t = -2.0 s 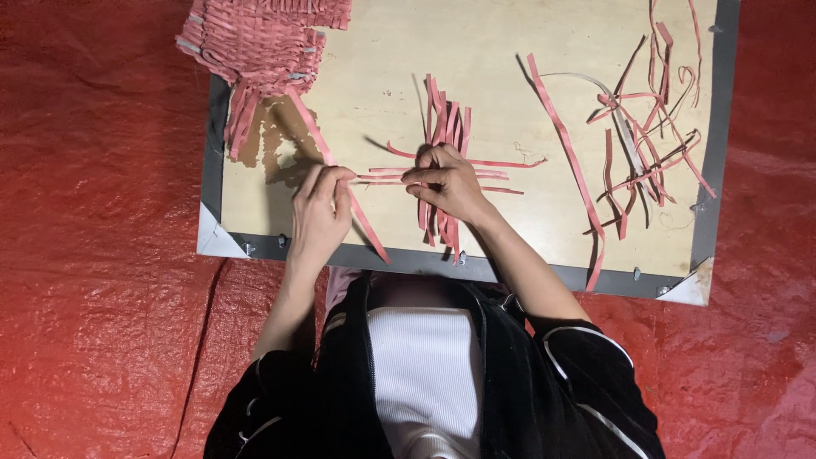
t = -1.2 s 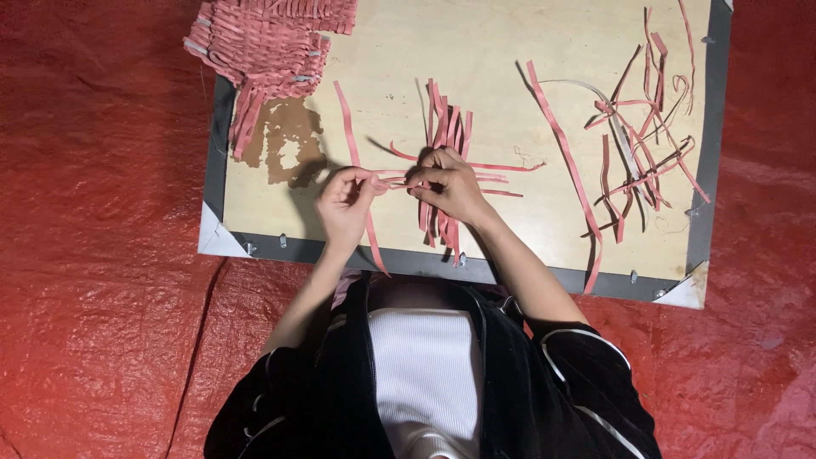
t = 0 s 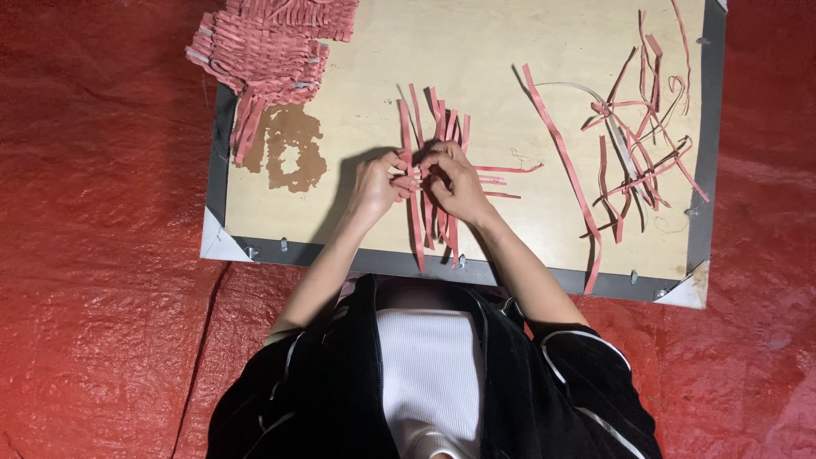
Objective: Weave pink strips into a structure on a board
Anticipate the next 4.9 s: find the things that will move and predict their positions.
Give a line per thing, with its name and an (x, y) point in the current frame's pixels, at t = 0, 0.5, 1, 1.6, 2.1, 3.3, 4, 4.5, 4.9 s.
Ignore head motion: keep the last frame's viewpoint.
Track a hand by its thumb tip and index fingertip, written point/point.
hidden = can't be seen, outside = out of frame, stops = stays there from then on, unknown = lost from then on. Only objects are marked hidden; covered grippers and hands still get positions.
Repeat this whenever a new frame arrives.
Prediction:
long pink strip: (412, 184) (417, 180) (415, 183) (414, 187) (412, 188) (400, 188) (381, 191) (382, 198) (383, 199)
left hand: (409, 183)/(406, 168) (417, 181)/(415, 139) (407, 203)/(409, 157) (406, 198)/(406, 158) (368, 150)/(373, 135) (381, 152)/(387, 149) (376, 178)/(371, 177) stops
right hand: (434, 179)/(421, 165) (430, 181)/(419, 158) (422, 190)/(420, 161) (419, 194)/(418, 161) (416, 199)/(416, 161) (415, 196)/(414, 175) (403, 211)/(411, 176) (394, 224)/(410, 174) (395, 228)/(409, 173)

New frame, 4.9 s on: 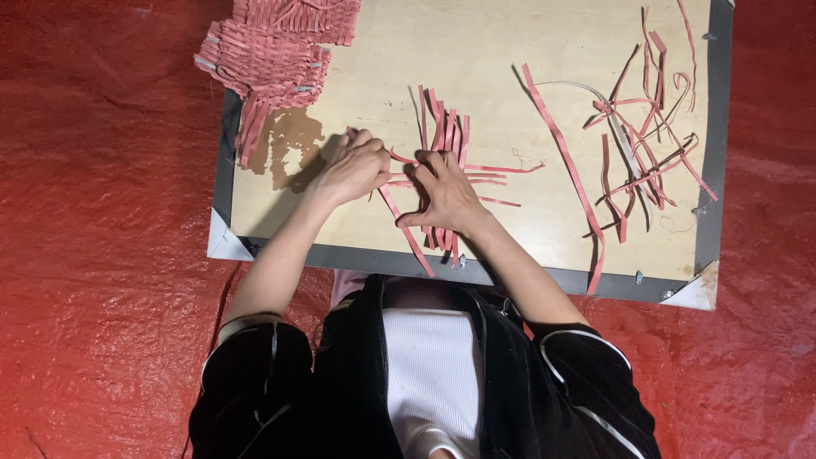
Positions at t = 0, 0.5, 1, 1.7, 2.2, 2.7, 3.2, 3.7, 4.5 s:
long pink strip: (388, 199) (390, 198) (390, 198) (392, 197) (397, 200) (398, 197) (405, 195) (406, 195) (414, 190)
left hand: (386, 176)/(378, 179) (390, 171)/(391, 167) (399, 156)/(400, 151) (390, 168)/(384, 156) (402, 166)/(404, 174) (389, 151)/(394, 130) (407, 154)/(424, 135) (397, 202)/(399, 163) (416, 200)/(413, 157)
right hand: (399, 228)/(413, 174) (399, 228)/(398, 177) (400, 228)/(392, 181) (401, 231)/(406, 165) (399, 229)/(405, 165) (399, 231)/(409, 159) (402, 230)/(414, 165) (437, 179)/(429, 154) (438, 175)/(424, 162)

